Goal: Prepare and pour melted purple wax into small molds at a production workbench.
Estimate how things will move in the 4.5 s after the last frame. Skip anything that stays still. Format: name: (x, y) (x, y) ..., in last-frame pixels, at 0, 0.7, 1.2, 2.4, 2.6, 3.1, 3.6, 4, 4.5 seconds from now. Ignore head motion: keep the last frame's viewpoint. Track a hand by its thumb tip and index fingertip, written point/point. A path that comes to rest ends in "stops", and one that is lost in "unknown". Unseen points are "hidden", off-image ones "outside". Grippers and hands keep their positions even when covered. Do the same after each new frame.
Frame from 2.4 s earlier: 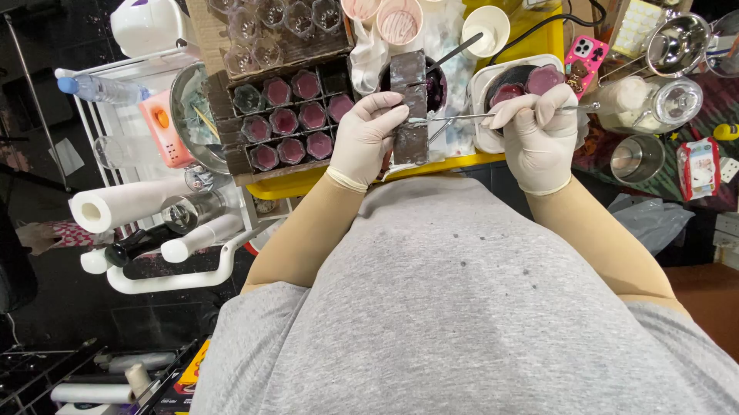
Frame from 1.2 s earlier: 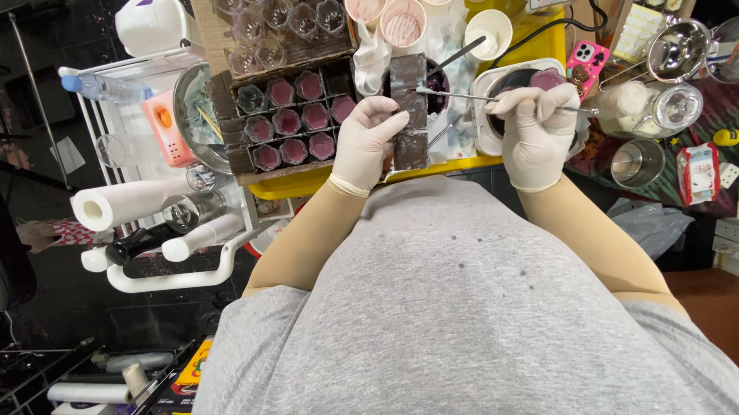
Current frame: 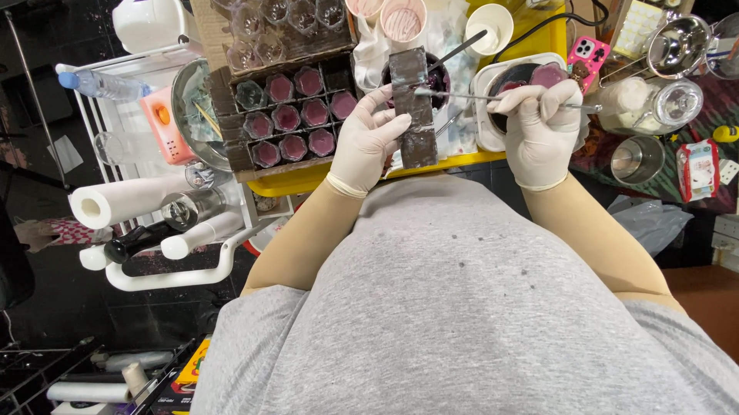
dark cardboard divider strip: (413, 108) (417, 107) (417, 122) (416, 123) (416, 123) (415, 124) (415, 126) (417, 130) (409, 109)
long metal stirring spoon with ball end: (508, 99) (506, 93) (500, 92) (502, 95) (507, 91) (505, 103) (510, 89) (516, 80) (520, 93)
left hand: (404, 119)/(397, 86) (409, 121)/(408, 89) (412, 123)/(422, 91) (413, 128)/(421, 94) (412, 127)/(421, 93) (412, 127)/(419, 95) (411, 129)/(420, 98) (413, 133)/(423, 102) (405, 109)/(410, 76)
right hand: (528, 99)/(545, 105) (529, 89)/(542, 101) (518, 87)/(535, 92) (526, 88)/(539, 98) (535, 83)/(545, 96) (525, 96)/(541, 104) (541, 81)/(551, 97) (544, 75)/(552, 89) (553, 86)/(561, 100)

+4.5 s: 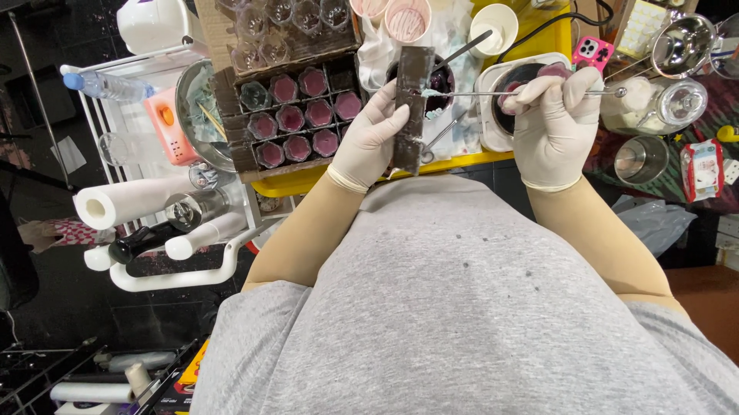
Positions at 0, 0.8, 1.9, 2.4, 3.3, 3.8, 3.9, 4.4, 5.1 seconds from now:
dark cardboard divider strip: (411, 110) (405, 129) (407, 136) (404, 135) (417, 104) (401, 108) (402, 109) (407, 122) (376, 85)
long metal stirring spoon with ball end: (523, 93) (508, 104) (506, 103) (506, 107) (543, 86) (473, 118) (469, 123) (465, 135) (505, 140)
left hand: (406, 110)/(412, 77) (404, 100)/(413, 109) (406, 105)/(415, 113) (402, 102)/(413, 112) (412, 118)/(416, 108) (400, 118)/(425, 108) (400, 121)/(423, 109) (365, 113)/(376, 103) (362, 77)/(374, 81)
right hand: (556, 86)/(564, 102) (532, 97)/(545, 102) (528, 96)/(540, 106) (530, 100)/(544, 105) (571, 88)/(579, 89) (443, 173)/(452, 140) (439, 158)/(436, 141) (437, 152)/(430, 147) (557, 151)/(526, 151)

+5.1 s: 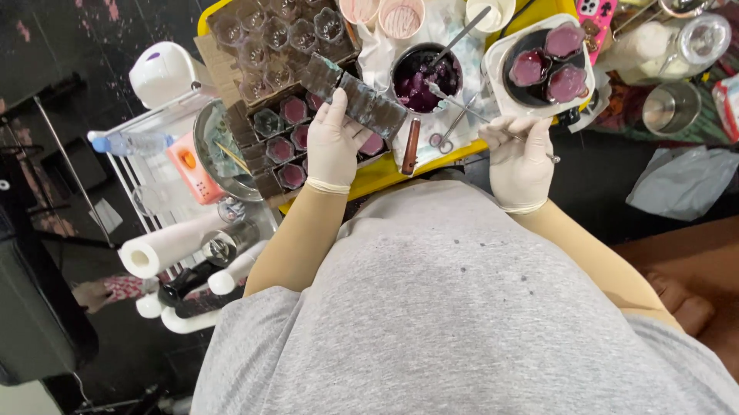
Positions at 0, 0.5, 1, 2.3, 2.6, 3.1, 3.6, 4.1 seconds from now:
dark cardboard divider strip: (353, 97) (366, 103) (366, 103) (371, 104) (375, 108) (376, 110) (372, 111) (366, 107)
long metal stirring spoon with ball end: (493, 122) (495, 117) (504, 129) (602, 126) (574, 127) (565, 129) (561, 130) (636, 133)
left hand: (337, 93)/(351, 93) (351, 98)/(363, 100) (350, 100)/(363, 98) (356, 100)/(368, 95) (360, 102)/(372, 99) (359, 105)/(375, 100) (357, 105)/(370, 101) (365, 115)/(368, 106)
right hand: (549, 123)/(516, 129) (543, 123)/(516, 131) (549, 132)/(523, 142) (550, 129)/(566, 124) (534, 130)/(551, 122) (524, 131)/(548, 125) (517, 138)/(544, 133) (598, 125)/(616, 109)

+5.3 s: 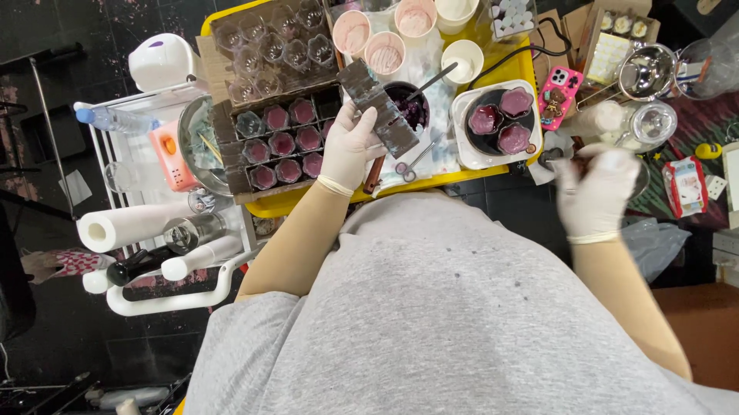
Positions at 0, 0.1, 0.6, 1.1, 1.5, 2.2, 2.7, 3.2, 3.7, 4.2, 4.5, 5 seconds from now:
dark cardboard divider strip: (379, 108) (378, 109) (367, 97) (372, 93) (369, 93) (365, 87) (368, 86) (370, 90) (367, 87) (360, 85) (374, 97) (376, 107)
long metal stirring spoon with ball end: (595, 171) (617, 149) (465, 91) (447, 85) (443, 88) (452, 93) (456, 69) (455, 71) (454, 86) (464, 74) (462, 65) (457, 66)
left hand: (372, 109)/(374, 95) (370, 107)/(372, 93) (371, 115)/(364, 87) (375, 110)/(371, 88) (372, 108)/(368, 86) (370, 104)/(366, 85) (370, 103)/(363, 69) (380, 116)/(369, 75) (378, 111)/(369, 75) (371, 108)/(362, 76) (376, 118)/(375, 87) (367, 104)/(379, 103)
right hand: (558, 167)/(586, 159) (598, 142)/(615, 138) (501, 66)/(496, 60) (481, 52)/(465, 73) (473, 66)/(459, 80) (485, 65)/(470, 84) (504, 31)/(484, 56) (499, 32)/(477, 60) (492, 49)/(474, 70) (508, 40)/(489, 66) (519, 31)/(492, 58) (510, 35)/(484, 60)

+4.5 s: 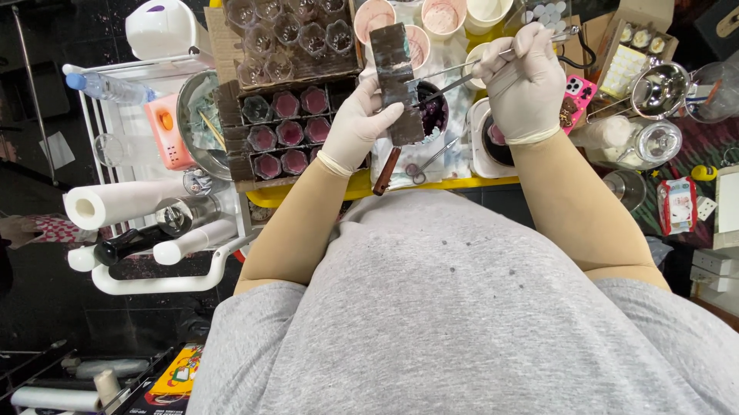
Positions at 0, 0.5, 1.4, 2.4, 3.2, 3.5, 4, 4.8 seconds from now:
dark cardboard divider strip: (397, 84) (397, 95) (399, 96) (405, 97) (405, 98) (407, 98) (400, 93) (401, 92)
long metal stirring spoon with ball end: (491, 59) (486, 59) (484, 58) (488, 59) (488, 74) (480, 83) (491, 65) (473, 108)
left hand: (399, 105)/(398, 74) (390, 90)/(400, 91) (390, 90)/(399, 88) (396, 90)/(405, 86) (397, 88)/(411, 81) (397, 89)/(411, 84) (391, 85)/(401, 83) (397, 91)/(401, 86)
right hand: (554, 30)/(523, 54) (545, 32)/(515, 55) (541, 31)/(513, 44) (541, 33)/(514, 51) (535, 48)/(510, 65) (529, 51)/(505, 71) (548, 36)/(521, 57) (467, 109)/(464, 115)

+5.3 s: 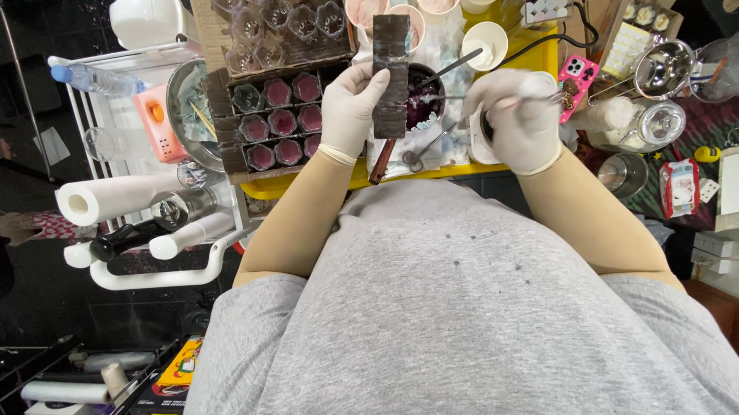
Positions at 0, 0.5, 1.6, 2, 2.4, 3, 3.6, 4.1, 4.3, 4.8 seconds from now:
dark cardboard divider strip: (390, 76) (392, 71) (387, 68) (391, 61) (382, 60) (410, 101) (412, 108) (410, 112) (409, 112) (405, 107)
long metal stirring spoon with ball end: (492, 98) (468, 113) (505, 82) (456, 126) (485, 115) (508, 53) (485, 64) (488, 68) (497, 55) (521, 54)
left hand: (384, 74)/(386, 70) (386, 73)/(388, 63) (380, 69)/(380, 62) (385, 61)/(386, 53) (378, 61)/(378, 53) (406, 103)/(406, 75) (407, 110)/(409, 78) (407, 115)/(409, 82) (407, 116)/(409, 83) (400, 108)/(403, 76)
right hand: (486, 106)/(479, 115) (472, 114)/(467, 123) (551, 67)/(524, 79) (446, 132)/(453, 135) (483, 126)/(477, 124) (566, 33)/(533, 48) (535, 42)/(510, 57) (540, 43)/(512, 61) (550, 33)/(523, 45) (585, 39)/(553, 53)

